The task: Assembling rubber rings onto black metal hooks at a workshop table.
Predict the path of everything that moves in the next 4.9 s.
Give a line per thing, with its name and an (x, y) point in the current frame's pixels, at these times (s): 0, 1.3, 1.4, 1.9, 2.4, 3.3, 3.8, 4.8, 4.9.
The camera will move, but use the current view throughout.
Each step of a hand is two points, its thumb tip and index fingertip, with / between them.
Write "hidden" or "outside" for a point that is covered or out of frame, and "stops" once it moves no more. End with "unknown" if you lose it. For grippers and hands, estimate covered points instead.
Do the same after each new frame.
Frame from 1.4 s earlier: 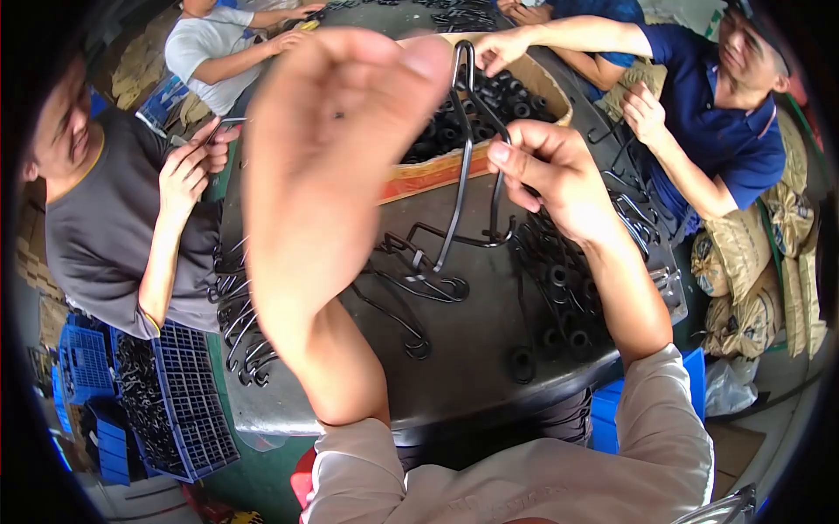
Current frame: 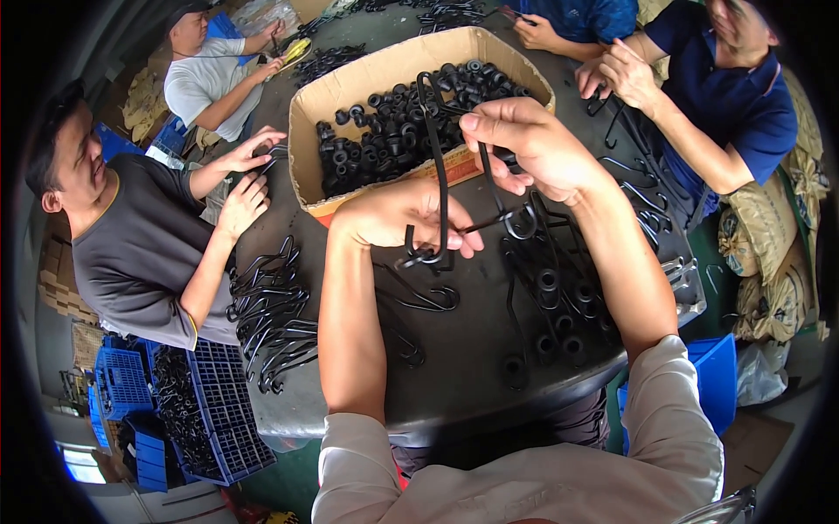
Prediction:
black metal double hook: (452, 157) (504, 197) (543, 111) (523, 103) (522, 97) (465, 139) (380, 116) (383, 113) (388, 115)
black metal double hook: (465, 236) (489, 271) (465, 268) (466, 284) (446, 257) stops
black rubber ring: hidden hidden hidden hidden hidden hidden (511, 111) (463, 150) (467, 158)
left hand: (455, 249)/(475, 244) (468, 254)/(472, 262) (449, 263)/(455, 268) (453, 277)/(469, 273) (447, 247)/(437, 253) (434, 100)/(455, 121) (329, 90)/(367, 88) (328, 90)/(358, 94) (334, 92)/(362, 94)
right hand: (466, 120)/(474, 150) (553, 204)/(545, 188) (556, 177)/(542, 167) (518, 91)/(515, 112) (533, 87)/(562, 118) (464, 140)/(495, 164) (517, 106)/(497, 85) (469, 161)/(450, 135) (470, 163)/(451, 139)

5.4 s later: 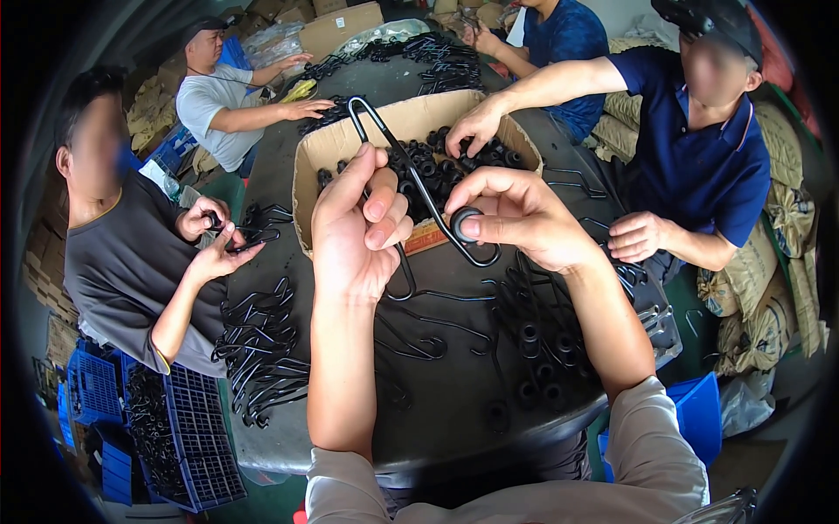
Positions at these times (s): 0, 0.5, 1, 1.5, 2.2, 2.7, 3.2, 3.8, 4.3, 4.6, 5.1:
black metal double hook: (406, 181) (410, 190) (413, 203) (410, 204) (421, 199) (433, 176) (573, 115) (600, 124) (613, 136) (608, 142) (586, 116)
black rubber ring: (467, 224) (466, 222) (458, 207) (456, 208) (485, 243) (494, 257) (592, 199) (624, 177) (639, 178) (640, 175) (616, 195)
left hand: (356, 151)/(381, 154) (364, 154)/(382, 158) (361, 158)/(371, 164) (358, 159)/(370, 163) (373, 160)/(387, 164) (399, 155)/(434, 161) (440, 206)/(435, 204) (412, 200)/(412, 197) (390, 215)/(380, 220) (400, 214)/(396, 214) (404, 180)/(402, 177)
right hand: (466, 231)/(451, 209) (465, 223)/(448, 210) (454, 269)/(431, 196) (436, 256)/(439, 195) (450, 236)/(473, 225) (468, 196)/(459, 230) (599, 111)/(572, 136) (635, 89)/(614, 110) (654, 85)/(635, 108) (653, 85)/(635, 109) (610, 112)/(588, 138)

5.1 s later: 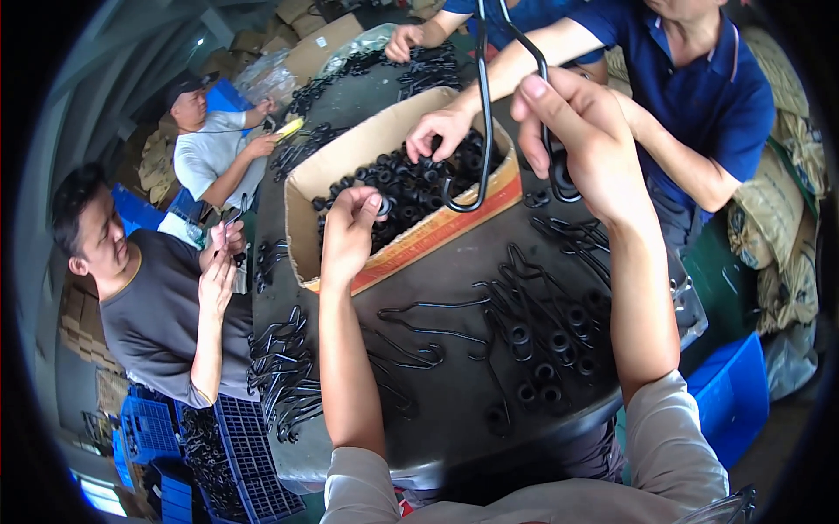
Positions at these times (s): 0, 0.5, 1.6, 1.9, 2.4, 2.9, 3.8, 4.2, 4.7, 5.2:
black metal double hook: (505, 92) (457, 123) (462, 153) (475, 145) (455, 156) (427, 170) (443, 147) (413, 164) (487, 170) (513, 241)
black rubber ring: (565, 173) (531, 198) (527, 201) (540, 194) (525, 206) (493, 225) (508, 206) (486, 239) (567, 196) hidden
black rubber ring: (381, 207) (410, 198) (435, 209) (446, 201) (429, 203) (393, 227) (414, 219) (390, 259) (482, 236) (542, 296)
left hand: (376, 196)/(376, 193) (402, 194)/(403, 175) (435, 200)/(433, 186) (454, 209)/(442, 182) (492, 219)/(436, 180) (438, 200)/(402, 209) (484, 245)/(416, 193) (438, 225)/(394, 233) (378, 192)/(391, 171) (367, 183)/(373, 198)
right hand: (530, 78)/(517, 115) (473, 117)/(475, 153) (466, 127)/(473, 165) (474, 124)/(478, 158) (474, 123)/(474, 158) (445, 143)/(444, 178) (457, 121)/(459, 161) (427, 156)/(434, 194) (485, 137)/(496, 149) (512, 222)/(527, 220)

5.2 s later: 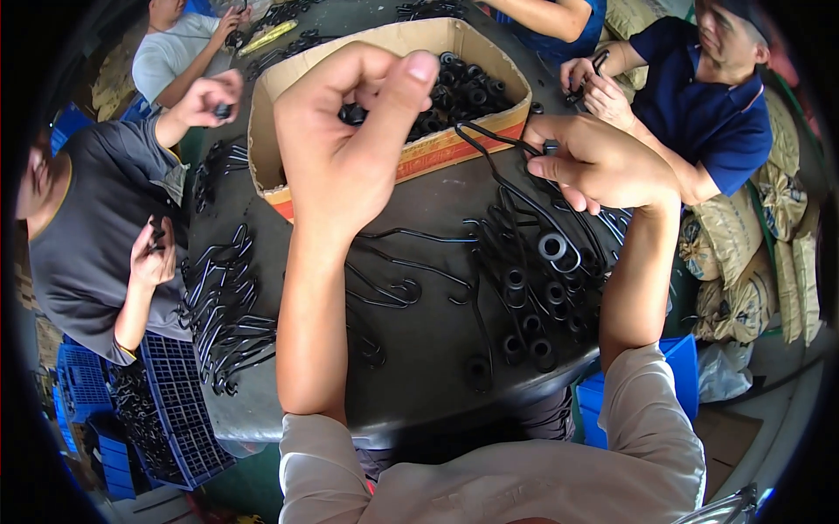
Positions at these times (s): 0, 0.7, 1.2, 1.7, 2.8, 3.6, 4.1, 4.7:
black metal double hook: (531, 183) (524, 252) (498, 285) hidden hidden hidden hidden hidden
black metal double hook: (414, 252) (414, 252) (414, 252) (414, 252) (414, 252) (362, 243) (422, 134) (430, 105)
black rubber ring: (553, 246) (526, 305) (506, 324) hidden hidden hidden hidden hidden
black rubber ring: hidden hidden hidden hidden (412, 171) hidden hidden (523, 125)
left hand: (426, 63)/(417, 87) (174, 41)/(217, 115) (120, 82)/(167, 150) (100, 99)/(143, 157) (76, 131)/(119, 182) (143, 97)/(188, 112) (241, 66)/(266, 48) (389, 57)/(431, 117)
right hand: (535, 164)/(548, 167) (532, 247)/(546, 249) (483, 249)/(497, 233) (378, 137)/(382, 130) (412, 156)/(401, 158) (379, 238)/(409, 225) (433, 152)/(458, 186) (508, 116)/(481, 101)

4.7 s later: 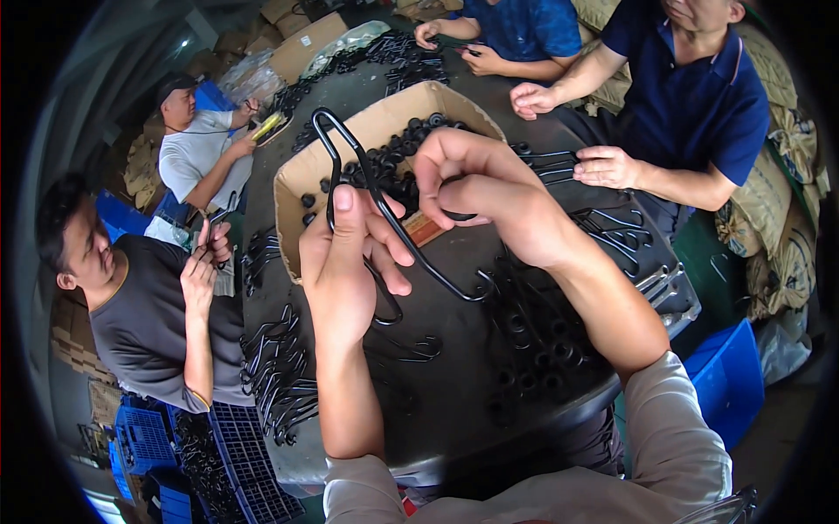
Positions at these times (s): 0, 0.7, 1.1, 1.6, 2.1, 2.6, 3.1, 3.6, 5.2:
black metal double hook: (380, 210) (327, 218) (326, 225) (317, 240) (339, 224) (344, 225) (339, 186) (462, 120) (447, 165)
black rubber ring: (458, 203) (393, 231) (388, 232) (361, 249) hidden hidden hidden hidden hidden
left hand: (335, 184)/(392, 212) (277, 184)/(337, 201) (282, 184)/(327, 201) (267, 192)/(311, 203) (294, 189)/(333, 201) (285, 176)/(328, 189) (323, 171)/(370, 188) (363, 225)/(355, 222) (419, 216)/(414, 196)
right hand: (440, 201)/(418, 194) (389, 216)/(371, 216) (391, 257)/(362, 219) (359, 301)/(353, 224) (385, 272)/(397, 249) (386, 272)/(396, 227) (380, 217)/(396, 229) (474, 102)/(486, 141) (452, 136)/(463, 179)

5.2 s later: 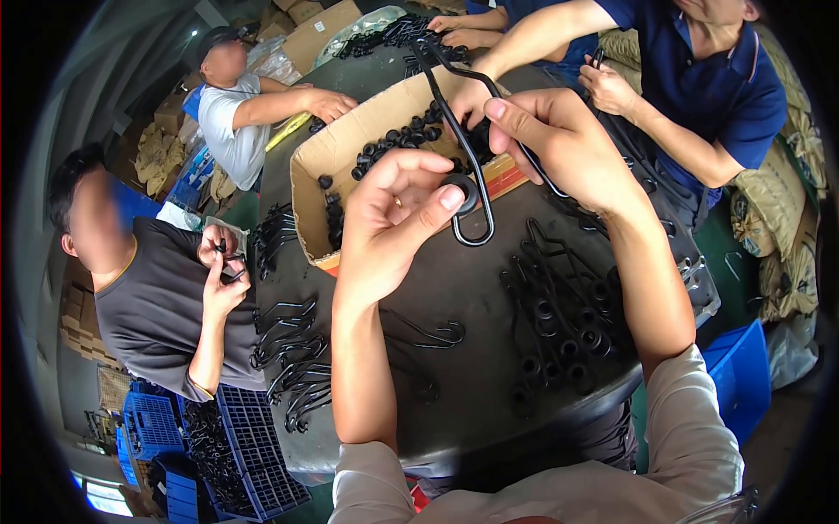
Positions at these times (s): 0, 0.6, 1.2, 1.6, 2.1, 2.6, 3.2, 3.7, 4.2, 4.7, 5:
black metal double hook: (485, 138) (490, 139) (476, 158) (488, 184) (502, 216) (502, 251) (524, 270) (523, 254) (484, 263) (494, 287) (473, 267)
black rubber ring: hidden hidden hidden hidden hidden hidden (559, 274) (559, 258) (539, 284) (532, 289) (521, 282)
black rubber ring: (458, 194) (461, 193) (466, 213) (464, 222) (522, 271) (545, 302) (506, 309) (507, 291) (495, 316) (492, 332) (486, 314)
left hand: (455, 189)/(448, 169) (466, 213)/(454, 167) (506, 262)/(459, 203) (503, 265)/(456, 207) (405, 176)/(397, 163) (351, 161)/(355, 170) (330, 166)/(345, 172) (355, 170)/(366, 180) (388, 172)/(382, 184) (465, 264)/(430, 271) (475, 269)/(460, 276)

